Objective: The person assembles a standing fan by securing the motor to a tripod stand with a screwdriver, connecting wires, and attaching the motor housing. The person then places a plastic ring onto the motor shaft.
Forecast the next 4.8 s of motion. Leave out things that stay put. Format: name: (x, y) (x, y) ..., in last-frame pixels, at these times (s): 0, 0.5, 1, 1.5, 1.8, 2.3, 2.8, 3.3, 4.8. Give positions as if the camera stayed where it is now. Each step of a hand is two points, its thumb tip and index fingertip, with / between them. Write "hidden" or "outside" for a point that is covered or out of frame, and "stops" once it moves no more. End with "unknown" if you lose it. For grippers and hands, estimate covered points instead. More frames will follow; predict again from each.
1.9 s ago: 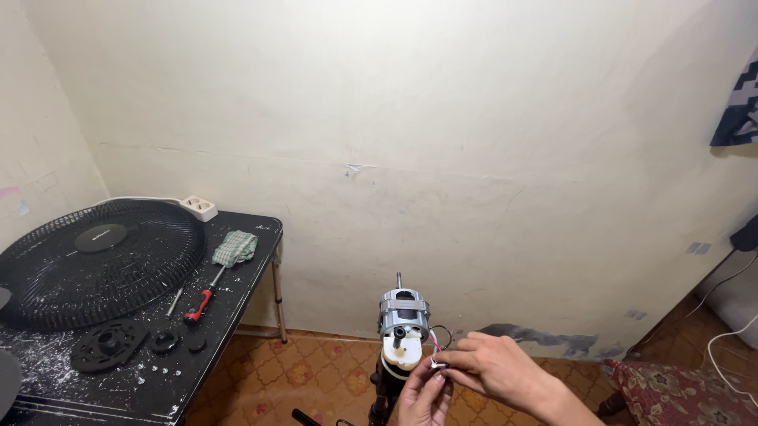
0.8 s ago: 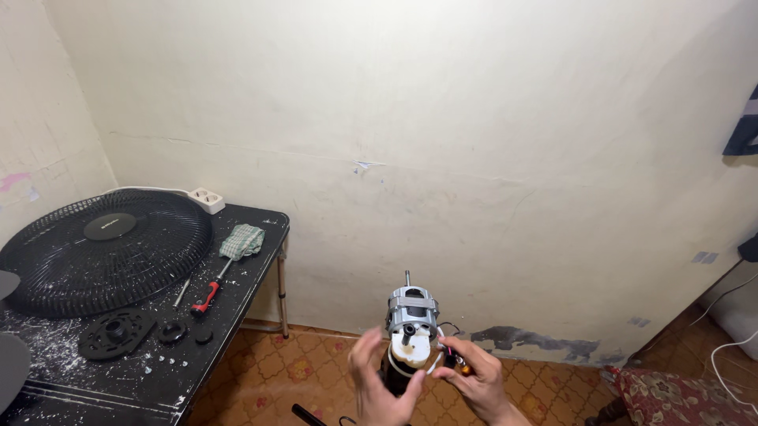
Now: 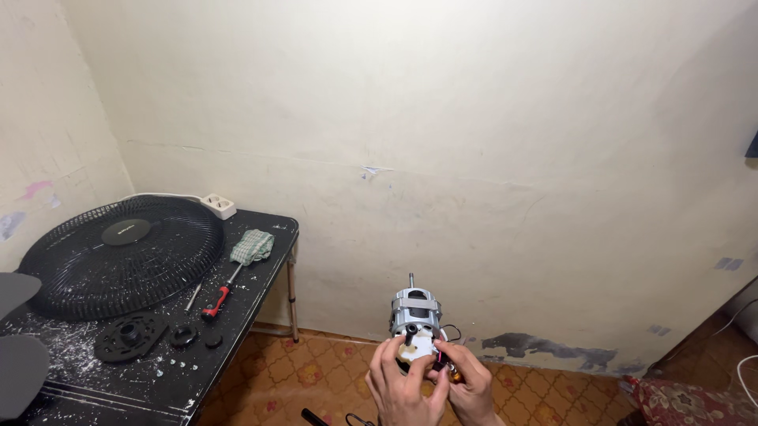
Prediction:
red and orange screwdriver: (455, 375) (469, 377) (491, 342) (503, 320) (474, 313) (466, 310) (465, 309) (466, 310) (475, 309)
black capacitor with wires: (441, 359) (444, 356) (441, 353) (441, 350) (441, 351) (440, 352) (440, 351) (438, 345) (444, 338)
left hand: (443, 373)/(430, 361) (443, 370)/(431, 362) (442, 370)/(430, 367) (443, 366)/(431, 364) (443, 367)/(431, 363) (441, 366)/(431, 362) (441, 368)/(431, 362) (443, 358)/(432, 354) (452, 354)/(409, 317)
right hand: (428, 373)/(438, 343) (449, 372)/(462, 336) (495, 353)/(480, 326) (519, 307)/(502, 306) (486, 304)/(476, 302) (470, 303)/(463, 306) (467, 303)/(461, 307) (465, 310)/(464, 306) (477, 308)/(474, 305)

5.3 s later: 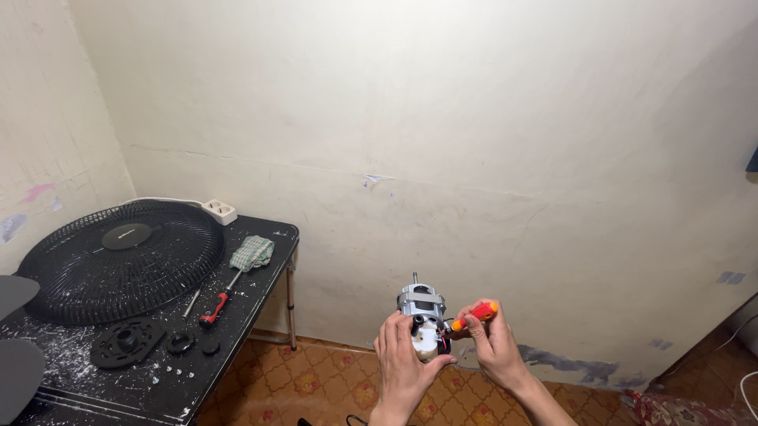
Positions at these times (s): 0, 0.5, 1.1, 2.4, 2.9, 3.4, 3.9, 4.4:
red and orange screwdriver: (474, 316) (460, 307) (453, 314) (450, 322) stops
fan motor on black stand: (422, 318) (420, 322) (418, 325) (419, 334) stops
black capacitor with wires: (444, 342) (445, 345) (442, 346) (442, 366) (442, 366) (442, 366) (442, 360) (442, 370)
left hand: (455, 361)/(411, 316) (455, 366)/(409, 321) (452, 365)/(409, 323) (445, 345)/(440, 335) (443, 346)/(441, 339) (442, 338)/(441, 333) (440, 339)/(443, 334) (440, 348)/(443, 332)
right hand: (469, 317)/(470, 309) (454, 313)/(463, 273) (450, 309)/(448, 293) (455, 321)/(442, 296) (459, 319)/(445, 301) (446, 361)/(468, 356) (434, 375)/(452, 348) (453, 320)/(446, 301)

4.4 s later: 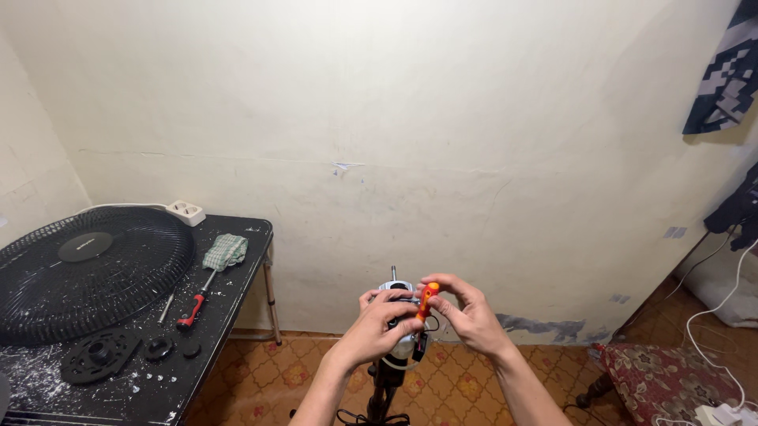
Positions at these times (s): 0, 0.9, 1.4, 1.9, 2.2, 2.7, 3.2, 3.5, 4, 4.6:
left hand: (420, 328)/(422, 312) (426, 328)/(430, 322) (423, 329)/(429, 323) (425, 332)/(430, 333) (427, 330)/(425, 321) (424, 331)/(425, 321) (421, 325)/(420, 319) (419, 324)/(420, 321) (418, 326)/(419, 320) (423, 367)/(413, 307)
right hand: (431, 299)/(423, 281) (433, 308)/(415, 286) (436, 309)/(417, 291) (429, 317)/(409, 297) (425, 310)/(423, 295) (434, 314)/(426, 292) (412, 357)/(431, 337) (418, 353)/(427, 333) (425, 290)/(413, 289) (428, 289)/(427, 298)

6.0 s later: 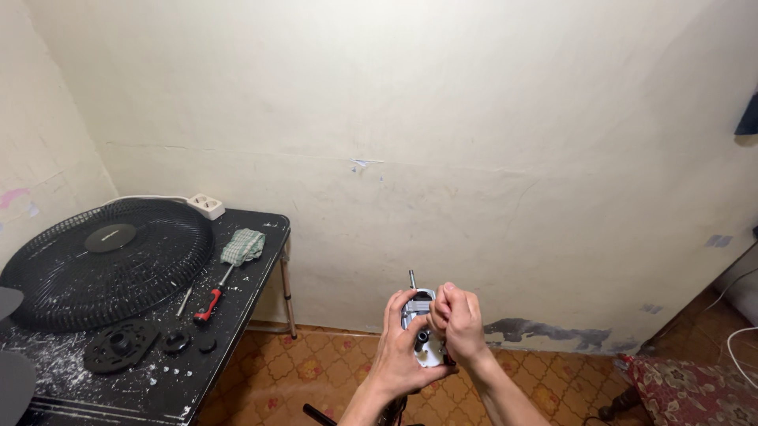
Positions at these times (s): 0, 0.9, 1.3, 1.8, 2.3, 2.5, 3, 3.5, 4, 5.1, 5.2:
red and orange screwdriver: hidden (497, 359) (439, 368) (413, 343) (415, 349) (430, 356) (406, 405) (430, 404) (446, 410) (431, 381) (431, 380)
fan motor on black stand: (420, 325) (420, 331) (414, 319) (393, 300) stops
left hand: (449, 365)/(435, 322) (419, 402)/(375, 317) (419, 379)/(386, 324) (394, 355)/(379, 314) (343, 347)/(343, 334) (253, 365)/(251, 362) (160, 389)/(146, 376) (138, 380)/(136, 376) (317, 344)/(320, 337) (406, 358)/(410, 360) (410, 358)/(412, 363)
right hand: (451, 284)/(450, 315) (495, 325)/(490, 327) (422, 371)/(428, 344) (399, 340)/(403, 326) (406, 346)/(413, 327) (423, 357)/(428, 337) (408, 382)/(411, 368) (427, 393)/(417, 371) (446, 404)/(435, 387) (412, 371)/(415, 364) (415, 370)/(421, 361)

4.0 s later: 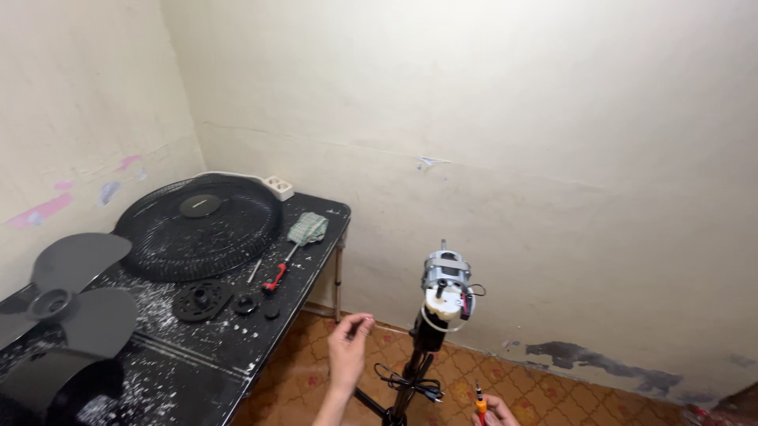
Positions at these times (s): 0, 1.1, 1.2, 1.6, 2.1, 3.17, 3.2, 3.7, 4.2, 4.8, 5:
red and orange screwdriver: (481, 408) (471, 376) (471, 375) (472, 368) (467, 351) (468, 349) (468, 349) (467, 338) (464, 336) (470, 335) (471, 336)
left hand: (369, 320)/(372, 315) (449, 349)/(452, 352) (453, 350)/(454, 355) (434, 336)/(438, 340) (431, 326)/(440, 337) (439, 332)/(439, 342) (439, 332)/(438, 342) (430, 325)/(431, 332) (430, 321)/(433, 327) (428, 319)/(434, 323) (431, 325)/(437, 319)
right hand: (482, 403)/(471, 385) (453, 363)/(456, 357) (456, 363)/(462, 355) (452, 355)/(453, 353) (446, 342)/(442, 339) (448, 342)/(447, 336) (448, 342)/(446, 336) (444, 332)/(438, 332) (447, 327)/(442, 332) (449, 326)/(447, 331) (452, 328)/(447, 329)

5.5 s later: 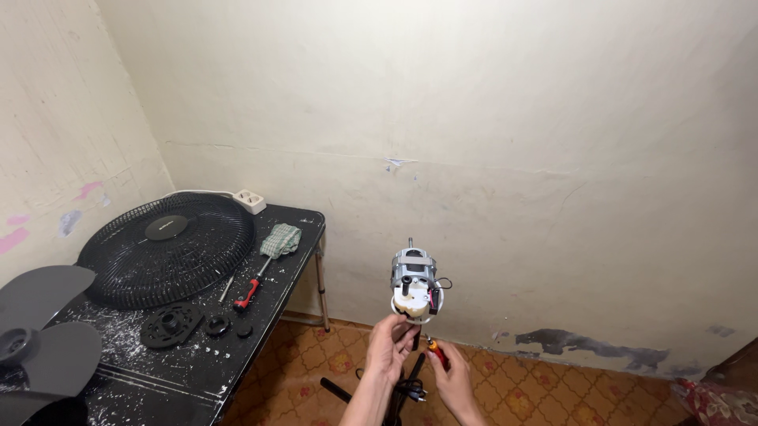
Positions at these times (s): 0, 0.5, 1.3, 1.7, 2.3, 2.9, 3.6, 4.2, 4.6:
red and orange screwdriver: (437, 351) (430, 345) (423, 345) (419, 342) (418, 339) (416, 349) (416, 333) stops
left hand: (400, 318)/(401, 317) (408, 325)/(395, 310) (409, 322)/(397, 306) (408, 323)/(397, 307) (412, 325)/(401, 307) (418, 329)/(417, 326) (418, 328)/(412, 320) stops
right hand: (433, 354)/(435, 343) (423, 342)/(428, 334) (419, 346)/(422, 337) (417, 345)/(420, 334) (417, 340)/(414, 334) (417, 341)/(415, 331) (411, 342)/(416, 328) (408, 344)/(415, 330) (409, 346)/(412, 333)

